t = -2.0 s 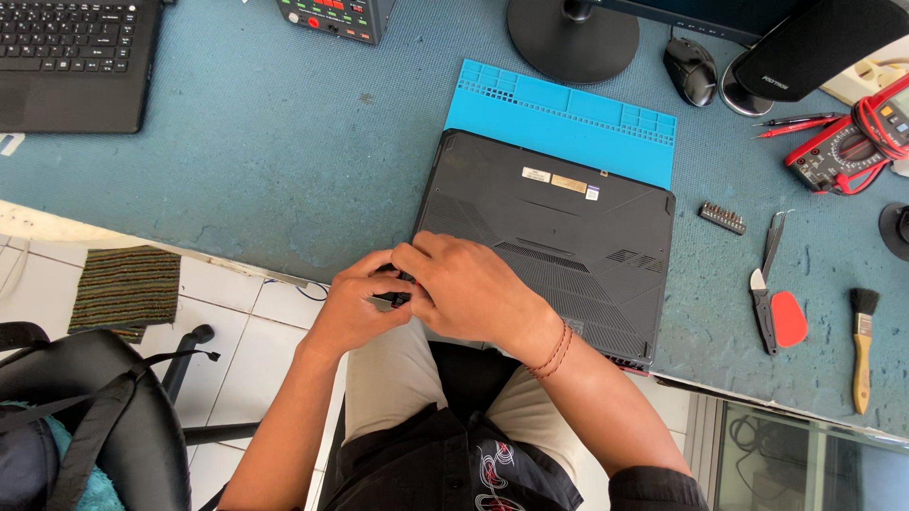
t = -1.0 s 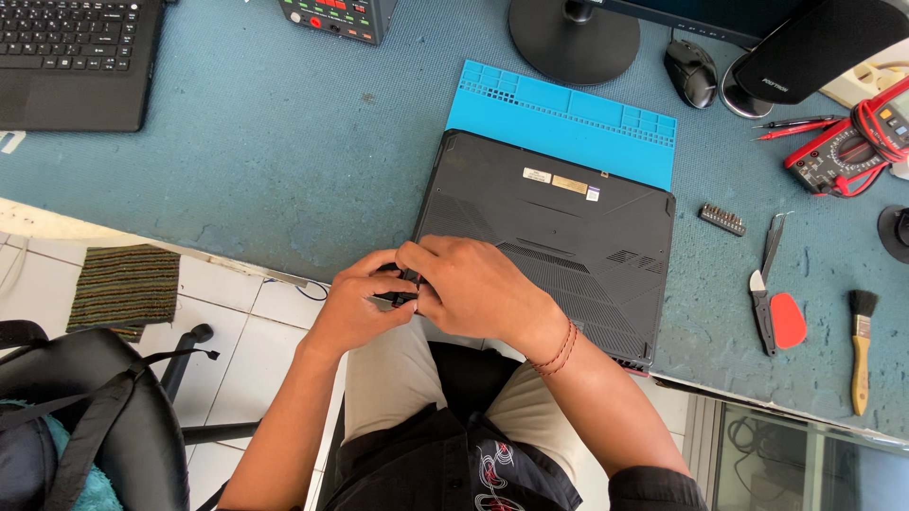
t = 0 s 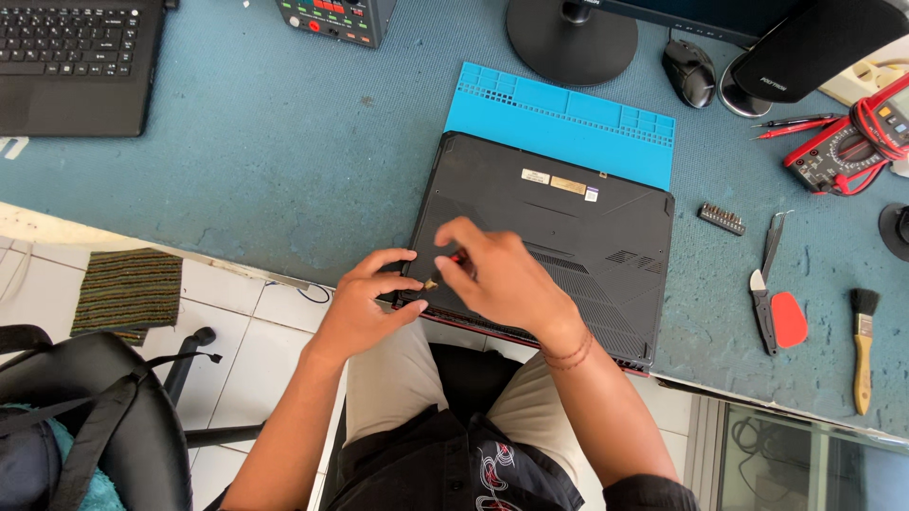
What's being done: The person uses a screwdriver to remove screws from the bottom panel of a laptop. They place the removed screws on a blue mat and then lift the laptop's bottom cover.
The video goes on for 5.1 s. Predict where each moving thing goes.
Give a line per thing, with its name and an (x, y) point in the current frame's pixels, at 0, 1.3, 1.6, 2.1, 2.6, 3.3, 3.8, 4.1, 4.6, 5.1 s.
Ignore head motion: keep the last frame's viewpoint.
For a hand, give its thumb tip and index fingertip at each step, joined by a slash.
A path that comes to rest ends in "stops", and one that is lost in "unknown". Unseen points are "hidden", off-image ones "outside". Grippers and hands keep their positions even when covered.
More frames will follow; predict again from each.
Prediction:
black and red precision screwdriver: (452, 265) (565, 350) (573, 338) (606, 237) (600, 218) (581, 209) stops
left hand: (418, 307)/(420, 288) (520, 366)/(524, 359) (520, 347)/(530, 342) (553, 266)/(553, 224) (553, 266)/(551, 236) (554, 264)/(553, 239) (551, 270)/(548, 243) (551, 270)/(549, 241) (554, 279)/(546, 257) (556, 277)/(549, 253)
right hand: (445, 264)/(439, 246) (552, 348)/(565, 347) (559, 333)/(571, 334) (610, 233)/(625, 229) (602, 215)/(619, 209) (576, 204)/(586, 202) (580, 209)/(596, 206) (574, 218)/(585, 198) (579, 208)/(593, 204) (577, 207)/(588, 205)

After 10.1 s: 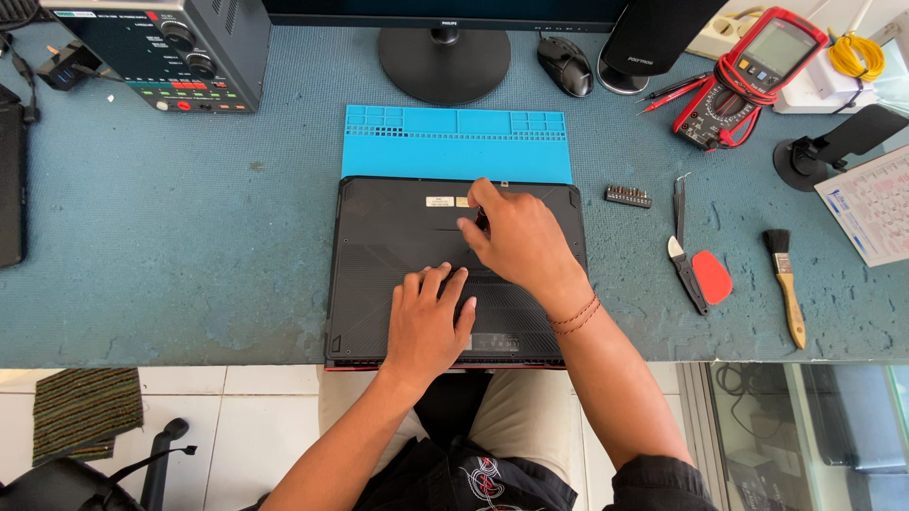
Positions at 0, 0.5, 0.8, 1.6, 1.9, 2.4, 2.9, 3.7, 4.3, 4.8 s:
black and red precision screwdriver: (481, 221) (481, 221) (489, 218) (535, 283) (531, 289) (537, 305) (533, 303) (522, 310) (522, 319) (504, 340)
small black screw: hidden hidden (470, 247) (476, 287) hidden hidden hidden hidden hidden hidden
left hand: (473, 299)/(464, 275) (472, 299)/(464, 275) (472, 298)/(463, 275) (469, 290)/(472, 286) (485, 293)/(489, 291) (497, 309)/(499, 303) (485, 309)/(494, 305) (478, 327)/(490, 323) (487, 348)/(486, 351) (474, 323)/(471, 325)
right hand: (470, 223)/(474, 208) (470, 222)/(475, 210) (487, 209)/(495, 202) (550, 268)/(561, 271) (542, 277)/(554, 279) (543, 295)/(558, 299) (539, 291)/(554, 296) (521, 285)/(533, 296) (516, 294)/(526, 301) (500, 318)/(494, 308)

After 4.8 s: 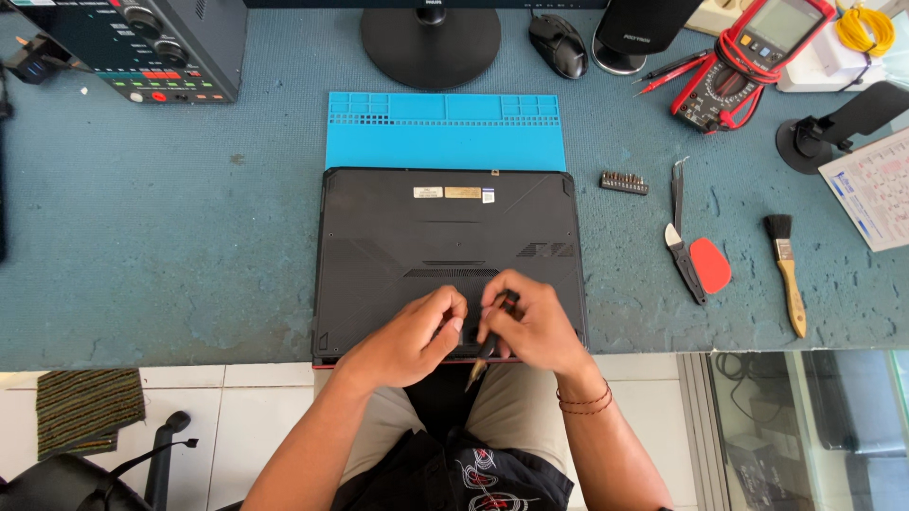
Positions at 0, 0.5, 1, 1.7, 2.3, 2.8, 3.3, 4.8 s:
black and red precision screwdriver: (491, 338) (471, 322) (470, 264) (519, 127) (523, 280) (628, 217) (610, 156) (594, 155)
left hand: (459, 321)/(457, 323) (444, 292)/(446, 294) (422, 271)/(418, 251) (426, 282)/(425, 264) (493, 308)/(496, 293) (529, 299)/(523, 267) (556, 320)/(547, 275) (555, 321)/(546, 274)
right hand: (487, 315)/(481, 305) (454, 289)/(447, 296) (459, 226)/(451, 229) (518, 100)/(524, 105) (522, 243)/(537, 270) (631, 214)/(650, 211) (604, 153)/(619, 145) (595, 157)/(589, 146)

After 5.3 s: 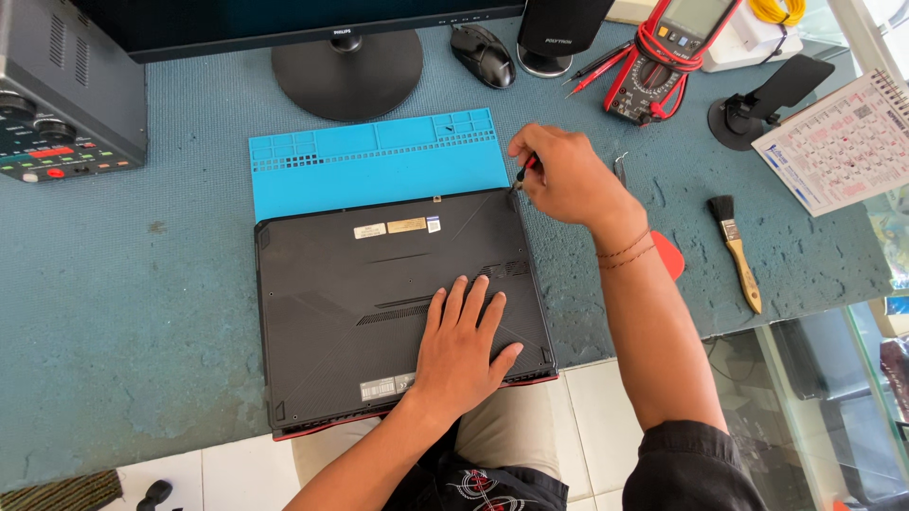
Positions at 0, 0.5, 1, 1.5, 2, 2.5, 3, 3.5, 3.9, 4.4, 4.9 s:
right hand: (522, 172)/(519, 156) (519, 173)/(518, 150) (523, 158)/(537, 148) (523, 149)/(551, 156) (520, 152)/(545, 157) (533, 151)/(543, 153) (530, 148)/(547, 154) (530, 156)/(528, 143) (532, 156)/(528, 145) (530, 168)/(524, 150) (522, 158)/(538, 143)

